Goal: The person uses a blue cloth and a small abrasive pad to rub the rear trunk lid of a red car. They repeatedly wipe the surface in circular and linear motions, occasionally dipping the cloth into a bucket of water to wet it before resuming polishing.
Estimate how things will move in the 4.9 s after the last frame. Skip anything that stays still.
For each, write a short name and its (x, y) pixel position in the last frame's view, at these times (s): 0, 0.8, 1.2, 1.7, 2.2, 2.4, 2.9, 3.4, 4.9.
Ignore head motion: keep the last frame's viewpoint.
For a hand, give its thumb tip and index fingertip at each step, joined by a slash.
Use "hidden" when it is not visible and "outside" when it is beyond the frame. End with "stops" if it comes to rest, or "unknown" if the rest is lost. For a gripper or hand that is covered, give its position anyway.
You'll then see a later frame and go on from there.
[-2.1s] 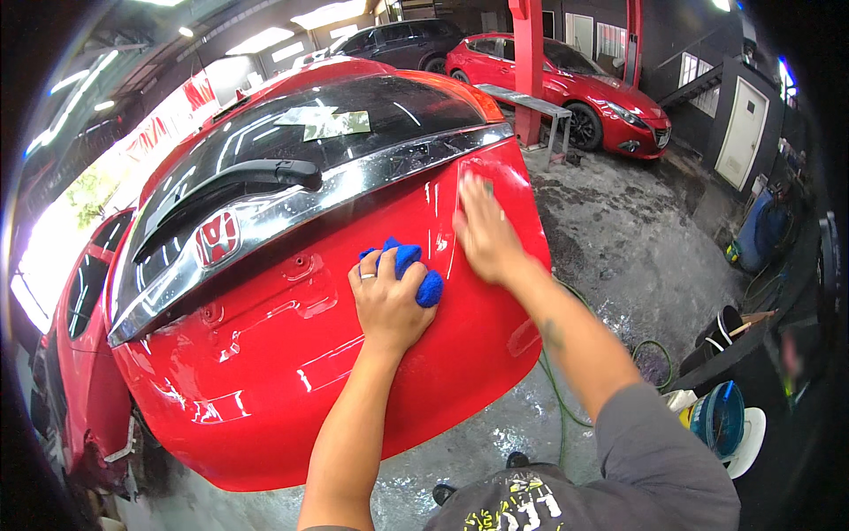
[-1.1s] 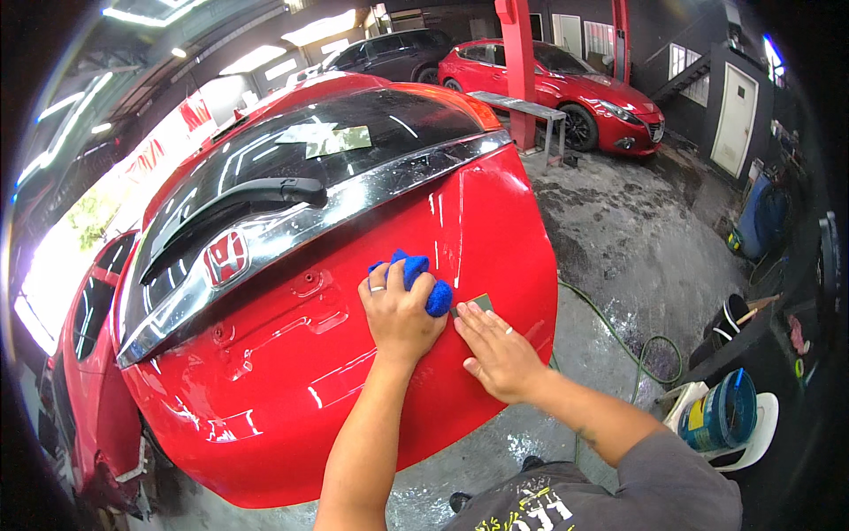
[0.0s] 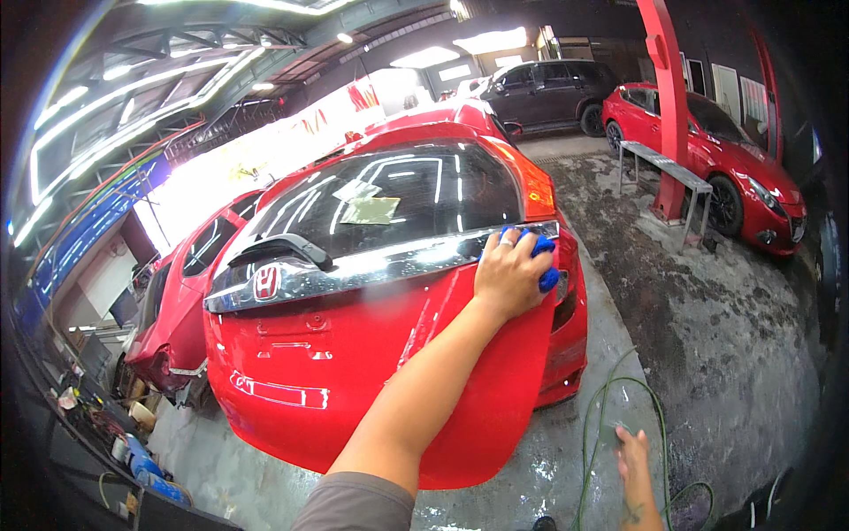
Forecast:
blue microfiber cloth: (537, 255) (353, 336) (352, 337) (353, 336) (352, 333) (350, 335) stops
small gray-green abrasive pad: (621, 435) (544, 297) (506, 299) (540, 292) (546, 282) (514, 329) (544, 276) (535, 364) (535, 370)
left hand: (541, 280)/(541, 264) (378, 339)/(363, 334) (374, 341)/(358, 336) (373, 340)/(357, 334) stops
right hand: (615, 432)/(624, 422) (543, 300)/(522, 278) (518, 303)/(481, 280) (541, 301)/(508, 272) (546, 296)/(522, 264) (525, 322)/(503, 295) (541, 299)/(537, 262) (544, 351)/(531, 318) (545, 365)/(530, 336)

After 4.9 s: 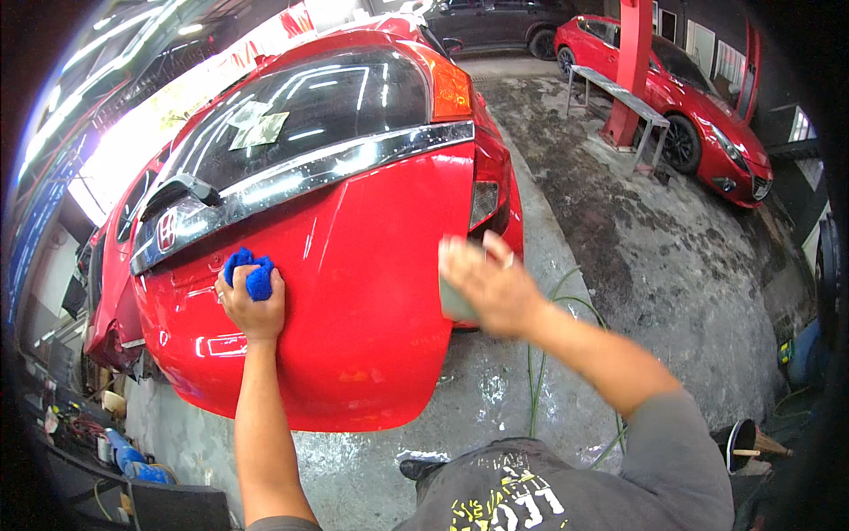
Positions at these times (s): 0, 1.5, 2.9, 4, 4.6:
blue microfiber cloth: (249, 272) (270, 265) (285, 253) (281, 259) (284, 273)
small gray-green abrasive pad: (456, 295) (433, 184) hidden (439, 265) (418, 280)
left hand: (273, 269)/(255, 268) (288, 265)/(269, 261) (306, 262)/(283, 255) (311, 266)/(267, 242) (319, 293)/(273, 258)
right hand: (468, 288)/(448, 255) (423, 201)/(440, 164) (508, 142)/(518, 121) (424, 277)/(444, 224) (414, 304)/(419, 257)

